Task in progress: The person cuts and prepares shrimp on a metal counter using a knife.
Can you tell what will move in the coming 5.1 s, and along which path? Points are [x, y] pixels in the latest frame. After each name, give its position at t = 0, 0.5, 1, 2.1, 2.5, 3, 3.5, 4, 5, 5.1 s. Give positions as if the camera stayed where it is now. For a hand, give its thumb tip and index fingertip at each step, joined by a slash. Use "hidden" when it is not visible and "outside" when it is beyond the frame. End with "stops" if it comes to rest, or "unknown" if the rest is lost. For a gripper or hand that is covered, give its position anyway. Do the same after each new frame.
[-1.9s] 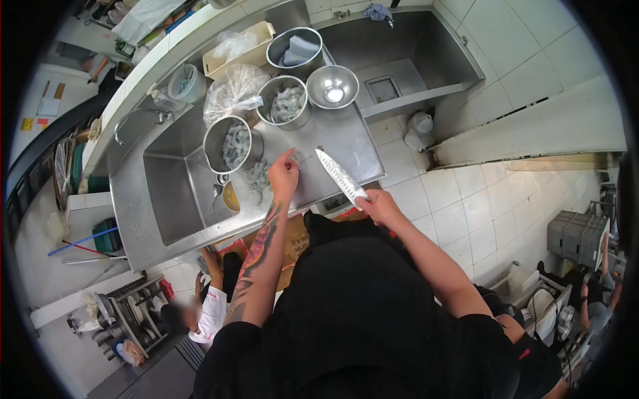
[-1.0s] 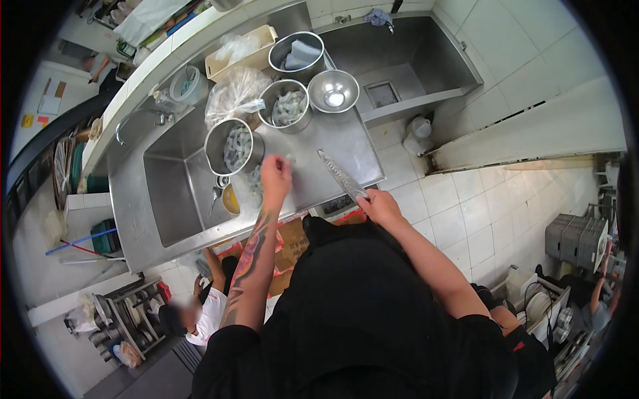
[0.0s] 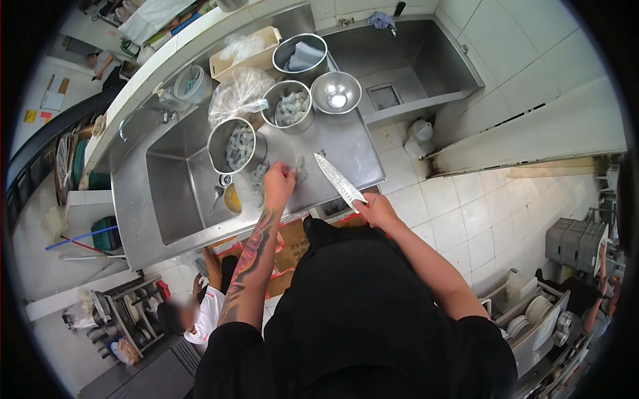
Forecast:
large kitchen knife: [341, 184] [330, 175] [332, 181] [341, 182] [338, 179] [342, 179] [337, 179] [333, 183] [335, 187] [334, 188]
raw grey shrimp: [299, 165] [301, 158] [304, 159] [307, 157] [297, 161] [280, 127] hidden hidden hidden hidden
raw grey shrimp: [303, 177] [304, 176] [304, 176] [304, 176] [304, 176] [304, 176] [304, 172] [303, 163] stops
left hand: [292, 169]/[288, 166] [297, 158]/[297, 156] [298, 156]/[298, 154] [301, 158]/[303, 146] [294, 160]/[293, 155] [285, 130]/[280, 130] [304, 169]/[301, 166] [301, 161]/[300, 158] stops
right hand: [354, 199]/[363, 207] [338, 186]/[350, 191] [342, 194]/[351, 199] [352, 199]/[362, 206] [351, 197]/[361, 201] [355, 196]/[364, 200] [349, 195]/[357, 201] [344, 195]/[354, 203] [347, 201]/[358, 210] [348, 204]/[357, 212]

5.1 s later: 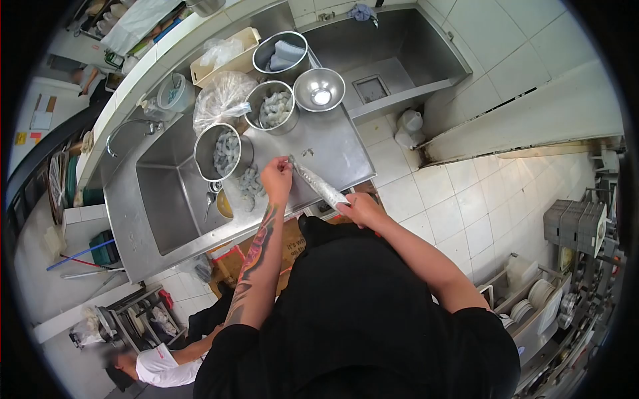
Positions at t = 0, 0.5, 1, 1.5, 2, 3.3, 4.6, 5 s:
large kitchen knife: [323, 188] [327, 184] [328, 184] [335, 182] [329, 180] [319, 184] [322, 188] [325, 183]
raw grey shrimp: hidden hidden hidden [264, 181] [281, 175] [288, 162] stops
left hand: [288, 162]/[286, 156] [287, 165]/[289, 158] [282, 163]/[279, 160] [260, 185]/[259, 177] [281, 177]/[279, 169] [285, 163]/[285, 159] stops
right hand: [338, 202]/[349, 209] [342, 201]/[356, 205] [342, 198]/[354, 202] [349, 196]/[360, 203] [343, 196]/[356, 201] [331, 195]/[340, 202] [337, 204]/[349, 208] [343, 200]/[354, 204]

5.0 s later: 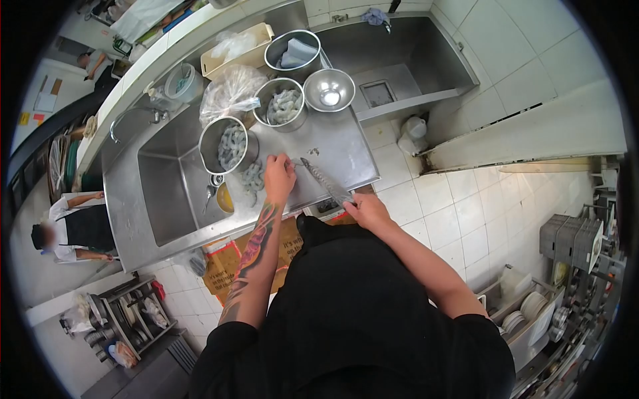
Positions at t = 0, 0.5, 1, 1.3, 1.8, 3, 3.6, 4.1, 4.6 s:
large kitchen knife: [329, 184] [334, 183] [340, 181] [342, 185] [336, 184] [335, 183] [326, 176] [327, 182] [329, 193]
raw grey shrimp: [292, 162] [293, 165] [284, 155] [257, 129] hidden hidden hidden hidden hidden
raw grey shrimp: hidden hidden hidden hidden [262, 185] [296, 169] [297, 163] stops
left hand: [291, 163]/[288, 160] [289, 163]/[290, 159] [281, 149]/[280, 147] [259, 131]/[259, 133] [261, 192]/[261, 185] [295, 171]/[294, 166] [297, 163]/[296, 160] [296, 162]/[296, 155] [295, 160]/[293, 151]
right hand: [346, 201]/[357, 206] [350, 198]/[361, 200] [355, 199]/[365, 204] [355, 199]/[365, 206] [350, 198]/[362, 206] [348, 197]/[358, 202] [337, 190]/[348, 193] [339, 197]/[348, 204] [342, 206]/[353, 214]

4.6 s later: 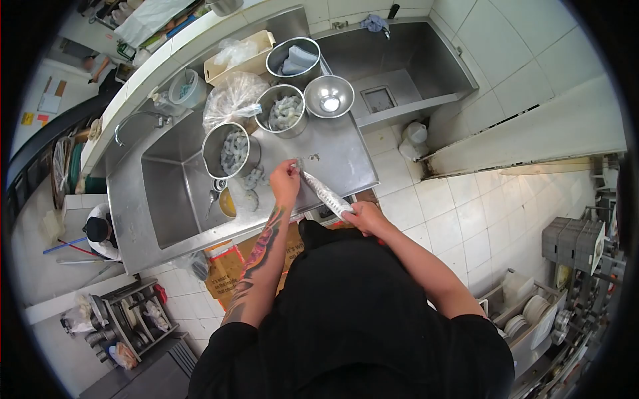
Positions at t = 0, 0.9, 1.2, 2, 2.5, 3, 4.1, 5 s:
large kitchen knife: [329, 198] [334, 189] [331, 188] [337, 189] [333, 186] [325, 184] [326, 198] [329, 199]
raw grey shrimp: hidden hidden hidden [271, 182] [299, 171] [297, 172] stops
left hand: [296, 166]/[294, 157] [293, 169]/[294, 164] [291, 170]/[290, 166] [264, 187]/[265, 176] [300, 171]/[296, 166] [297, 170]/[296, 169] [295, 171]/[293, 162] [293, 170]/[290, 161]
right hand: [342, 211]/[353, 219] [350, 205]/[360, 208] [346, 203]/[357, 208] [350, 203]/[360, 210] [344, 202]/[353, 208] [336, 198]/[347, 205] [340, 212]/[350, 220] [345, 213]/[357, 223]

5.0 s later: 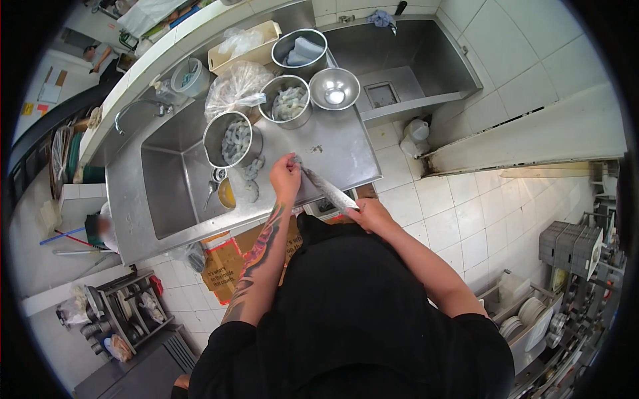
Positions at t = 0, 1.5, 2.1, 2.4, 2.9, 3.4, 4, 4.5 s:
large kitchen knife: [332, 192] [340, 181] [333, 179] [329, 175] [325, 177] [325, 186] [332, 193] [328, 185]
raw grey shrimp: [296, 161] [259, 126] hidden hidden hidden hidden hidden hidden
raw grey shrimp: [253, 191] hidden [278, 190] [296, 161] stops
left hand: [295, 162]/[292, 152] [261, 130]/[255, 122] [278, 190]/[275, 184] [295, 162]/[296, 160] [293, 159]/[293, 157] [292, 160]/[292, 154] [291, 160]/[290, 153] [291, 164]/[291, 160]
right hand: [347, 206]/[359, 216] [352, 196]/[362, 204] [347, 195]/[355, 200] [341, 190]/[349, 197] [338, 193]/[347, 199] [339, 198]/[348, 206] [348, 205]/[358, 213] [345, 201]/[356, 203]

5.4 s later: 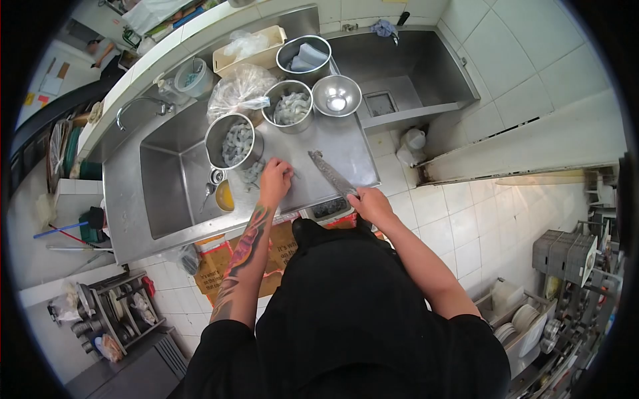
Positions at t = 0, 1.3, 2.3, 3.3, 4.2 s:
large kitchen knife: [334, 178] [328, 185] [321, 184] [323, 194] [329, 196]
raw grey shrimp: hidden [284, 180] [293, 167] stops
left hand: [289, 171]/[290, 168] [280, 182]/[280, 176] [293, 167]/[290, 166] stops
right hand: [349, 195]/[359, 200] [344, 201]/[350, 206] [334, 198]/[343, 204] [336, 208]/[346, 215] [342, 212]/[353, 218]

